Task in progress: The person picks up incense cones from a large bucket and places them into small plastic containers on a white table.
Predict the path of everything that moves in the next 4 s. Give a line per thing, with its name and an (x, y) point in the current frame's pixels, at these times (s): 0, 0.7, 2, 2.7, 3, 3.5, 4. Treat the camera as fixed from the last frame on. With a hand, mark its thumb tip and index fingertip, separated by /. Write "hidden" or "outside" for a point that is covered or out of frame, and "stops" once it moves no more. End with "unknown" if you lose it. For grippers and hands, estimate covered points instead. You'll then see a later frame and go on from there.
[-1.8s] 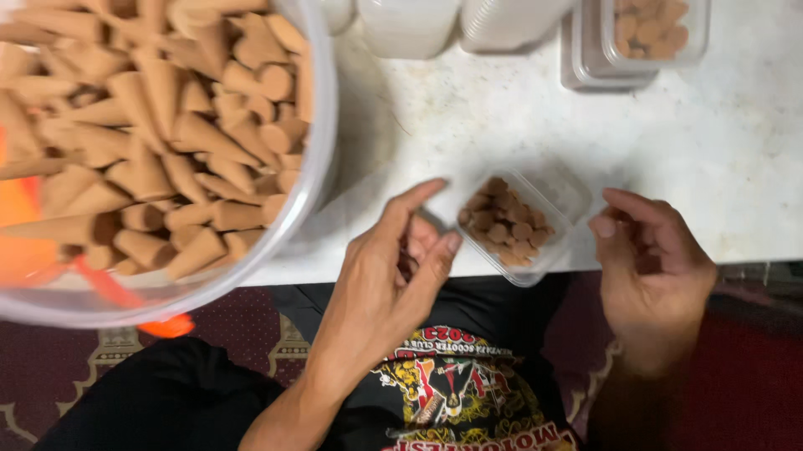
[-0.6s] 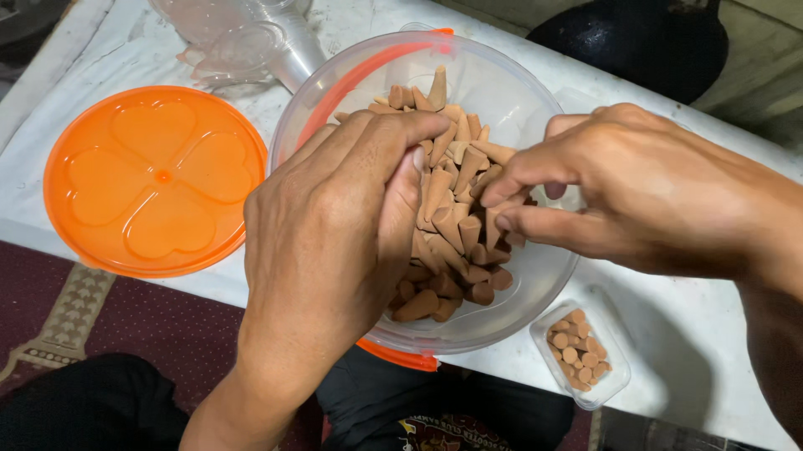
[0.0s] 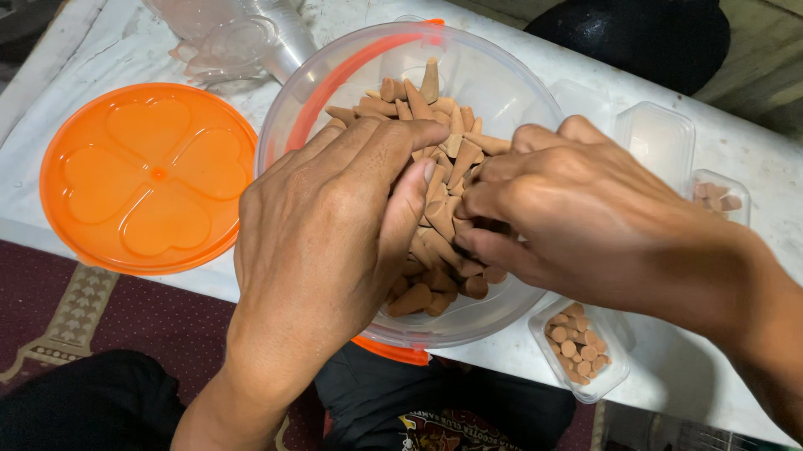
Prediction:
brown incense cone: hidden hidden (629, 355) (620, 375) (624, 374) (603, 383) (599, 382)
left hand: (424, 168)/(434, 133) (425, 175)/(443, 148) (666, 419)/(668, 388) (571, 325)/(576, 303) (568, 358)/(559, 313) stops
right hand: (467, 241)/(518, 251) (491, 254)/(522, 264) (647, 370)/(648, 350) (638, 383)/(654, 376) (644, 383)/(657, 377) (613, 395)/(626, 387) (612, 392)/(615, 381)

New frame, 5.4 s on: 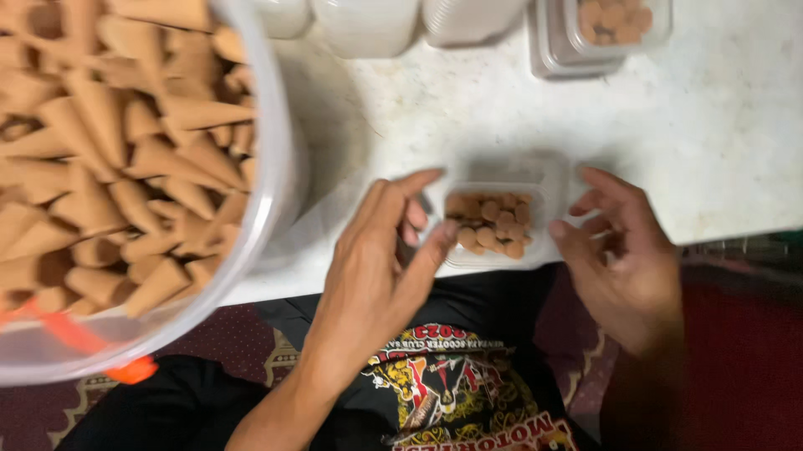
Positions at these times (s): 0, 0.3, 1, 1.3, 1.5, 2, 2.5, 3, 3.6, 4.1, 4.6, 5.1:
brown incense cone: hidden hidden hidden hidden hidden hidden hidden hidden hidden outside (600, 232) (559, 234)
left hand: (449, 226)/(442, 175) outside/(361, 375) outside outside outside outside unknown
right hand: (559, 227)/(586, 176) (528, 224)/(525, 181) (212, 101)/(212, 133) (136, 92)/(126, 95) (128, 115)/(119, 61) (233, 176)/(268, 191) (140, 189)/(151, 206) (0, 297)/outside outside (27, 284)/outside (589, 249)/(610, 204) (560, 243)/(576, 223)

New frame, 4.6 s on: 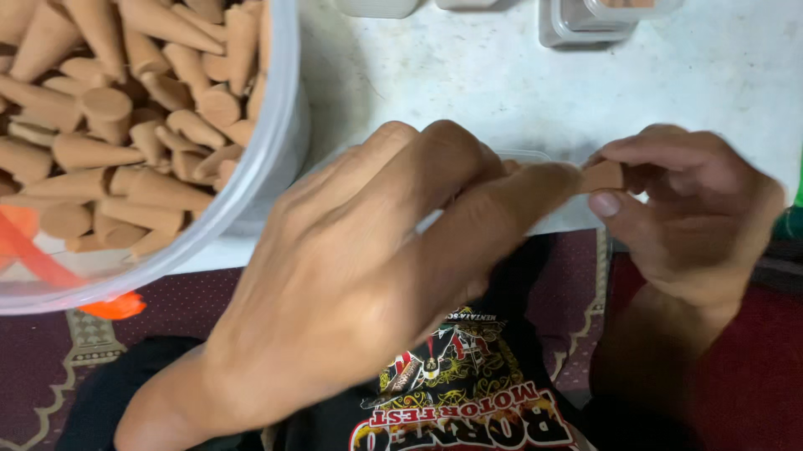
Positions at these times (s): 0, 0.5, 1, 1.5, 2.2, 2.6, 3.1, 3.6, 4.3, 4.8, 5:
small clear plastic container of incense cones: (527, 167) (489, 195) (482, 201) (482, 198) (485, 194) (487, 192) (489, 190) (488, 190) (489, 189) (486, 187) (477, 219)
brown incense cone: (602, 177) (553, 195) (565, 185) (558, 203) (494, 221) (488, 228) (491, 224) (494, 222) (494, 220) (490, 234) (490, 234)
left hand: (453, 212)/(562, 171) (465, 168)/(481, 134) (457, 202)/(450, 162) (494, 211)/(472, 131) (489, 199)/(472, 131) (486, 195)/(470, 132) (487, 195)/(469, 134) (487, 200)/(469, 133) (480, 176)/(471, 130) (476, 172)/(462, 124) (461, 183)/(436, 111)
right hand: (590, 196)/(613, 147) (557, 202)/(573, 181) (570, 186)/(584, 168) (566, 206)/(586, 180) (498, 233)/(500, 210) (501, 224)/(501, 222) (502, 214)/(511, 222) (508, 214)/(510, 208) (511, 229)/(504, 225) (519, 214)/(509, 209) (526, 204)/(514, 197)

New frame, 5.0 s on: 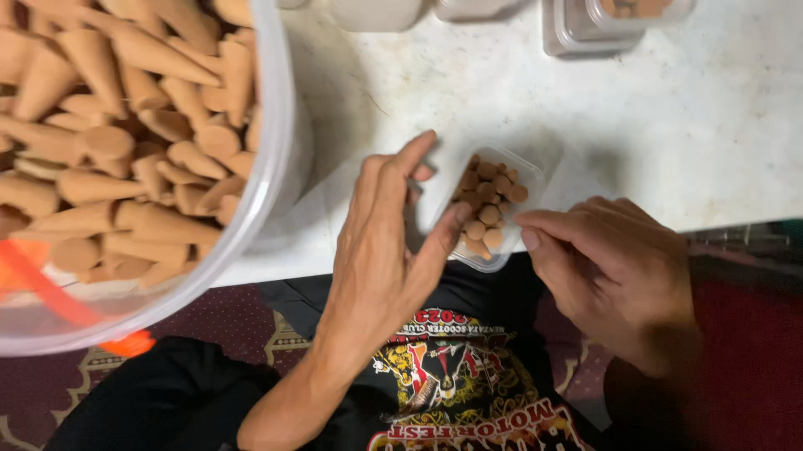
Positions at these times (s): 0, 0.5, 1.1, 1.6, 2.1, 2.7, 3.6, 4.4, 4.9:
brown incense cone: hidden hidden hidden hidden hidden hidden outside (546, 215) (536, 202)
right hand: (528, 231)/(516, 223) (301, 299)/(259, 278) (19, 235)/outside (57, 323)/(26, 331) (136, 145)/(136, 135) (155, 165)/(160, 152) outside (545, 219)/(550, 207) (535, 209)/(535, 193)

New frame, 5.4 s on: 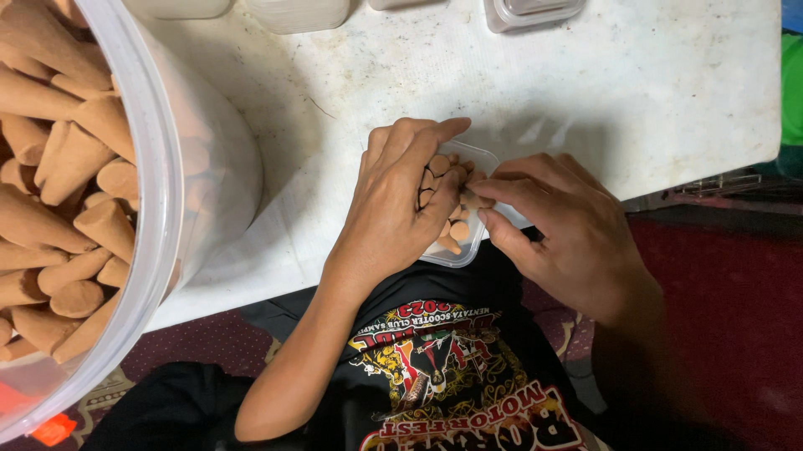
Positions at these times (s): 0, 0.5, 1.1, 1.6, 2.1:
small clear plastic container of incense cones: (454, 203) (440, 195) (435, 193) (436, 207) (432, 208)
brown incense cone: (477, 198) (441, 241) (426, 240) (431, 256) (431, 256)
left hand: (453, 175)/(468, 129) (417, 164)/(445, 120) (399, 166)/(435, 116) (411, 209)/(407, 163) (422, 221)/(398, 163)
right hand: (486, 209)/(477, 183) (444, 255)/(437, 245) (438, 243)/(431, 238) (435, 251)/(483, 148) (473, 215)/(474, 157)

